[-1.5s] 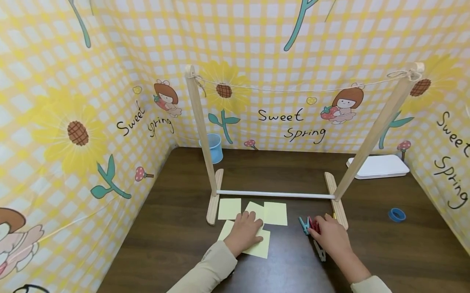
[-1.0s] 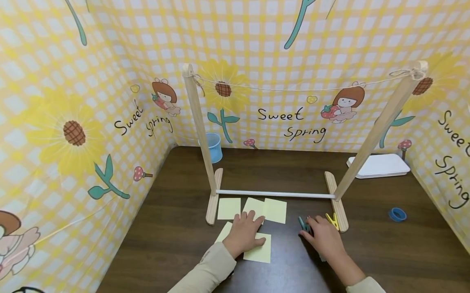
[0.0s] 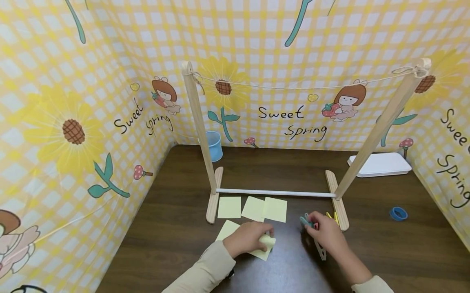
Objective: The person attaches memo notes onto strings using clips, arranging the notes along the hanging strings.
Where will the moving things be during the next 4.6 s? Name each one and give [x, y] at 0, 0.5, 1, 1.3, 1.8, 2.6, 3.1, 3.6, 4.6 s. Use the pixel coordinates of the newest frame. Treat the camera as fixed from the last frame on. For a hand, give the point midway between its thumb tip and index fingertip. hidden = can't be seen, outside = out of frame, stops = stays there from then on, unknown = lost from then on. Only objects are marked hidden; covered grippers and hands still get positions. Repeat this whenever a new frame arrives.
yellow memo note: [262, 247] [266, 228] [283, 231] [287, 206] [292, 151] [300, 111] [299, 107] [298, 109] [298, 111]
light blue clip: [306, 221] [306, 204] [292, 220] [301, 206] [324, 127] [312, 78] [308, 83] stops
left hand: [262, 241] [274, 215] [279, 211] [277, 208] [277, 153] [285, 115] [286, 109] [285, 111] [228, 226]
right hand: [298, 222] [292, 204] [280, 218] [289, 202] [310, 120] [298, 68] [295, 72] [300, 70] [312, 224]

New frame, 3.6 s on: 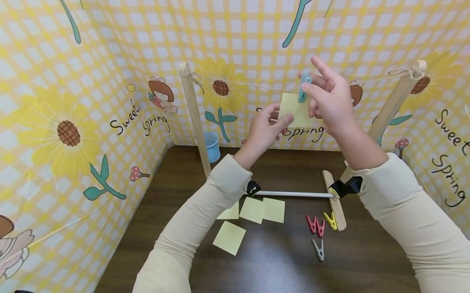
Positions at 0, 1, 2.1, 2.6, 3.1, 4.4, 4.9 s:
yellow memo note: [229, 238] [233, 239] [242, 221] [252, 167] [256, 129] [261, 108] [262, 110]
gray clip: [319, 250] [319, 247] hidden [297, 167] [285, 86] [268, 86] [268, 87]
left hand: [283, 112] [226, 227] [228, 215] [237, 166] [240, 132] [247, 113] [246, 113]
right hand: [298, 71] [310, 224] [305, 213] [287, 163] [277, 79] [256, 76] [256, 73]

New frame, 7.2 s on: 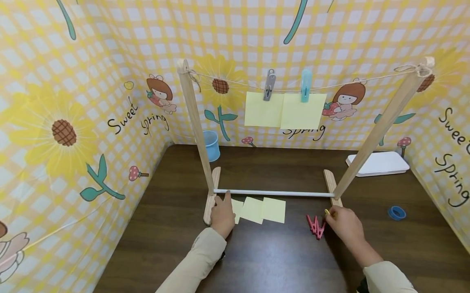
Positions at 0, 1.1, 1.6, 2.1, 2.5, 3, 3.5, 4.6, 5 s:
yellow memo note: [234, 211] [225, 149] [226, 125] [226, 118] [226, 109] [228, 107] [228, 104] stops
yellow clip: [328, 213] [287, 159] [256, 112] [240, 73] [236, 80] [233, 83] stops
left hand: [223, 200] [214, 149] [215, 126] [215, 118] [215, 108] [217, 105] [218, 107] [239, 199] [244, 206]
right hand: [320, 213] [275, 152] [244, 102] [230, 64] [224, 69] [218, 72] [222, 62] [315, 190] [308, 219]

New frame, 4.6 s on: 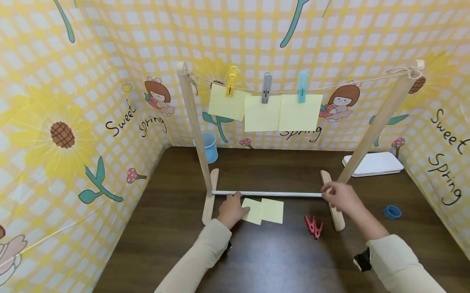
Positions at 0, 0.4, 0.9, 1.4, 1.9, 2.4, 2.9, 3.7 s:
yellow memo note: [252, 212] [254, 211] [253, 211] [250, 213] [248, 201] [272, 189] [311, 162] [338, 122]
red clip: [318, 229] [318, 229] [319, 228] [321, 228] [326, 224] [331, 209] [355, 151] [360, 71]
left hand: [237, 200] [243, 207] [240, 207] [232, 203] [233, 192] [255, 188] [290, 168] [318, 131]
right hand: [312, 190] [305, 219] [306, 220] [310, 223] [316, 220] [318, 202] [341, 154] [347, 65]

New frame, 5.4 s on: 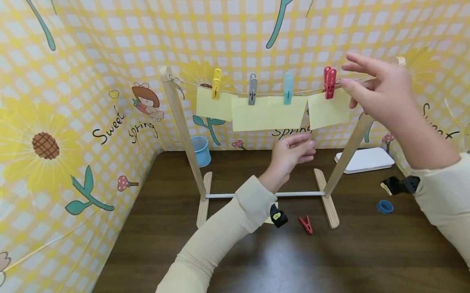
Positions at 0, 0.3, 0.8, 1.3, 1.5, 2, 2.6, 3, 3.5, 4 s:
yellow memo note: [268, 219] [268, 219] [268, 219] [267, 212] [269, 212] [267, 213] [285, 203] [310, 180] [349, 130] [359, 113]
red clip: [305, 225] [305, 225] [305, 225] [307, 225] [306, 220] [309, 218] [327, 211] [355, 172] [393, 102] [381, 62]
left hand: [303, 141] [277, 176] [248, 203] [257, 206] [258, 207] [255, 206] [273, 205] [296, 178] [330, 136] [340, 123]
right hand: [335, 71] [357, 119] [316, 194] [294, 214] [292, 216] [296, 217] [314, 209] [343, 170] [381, 97] [373, 53]

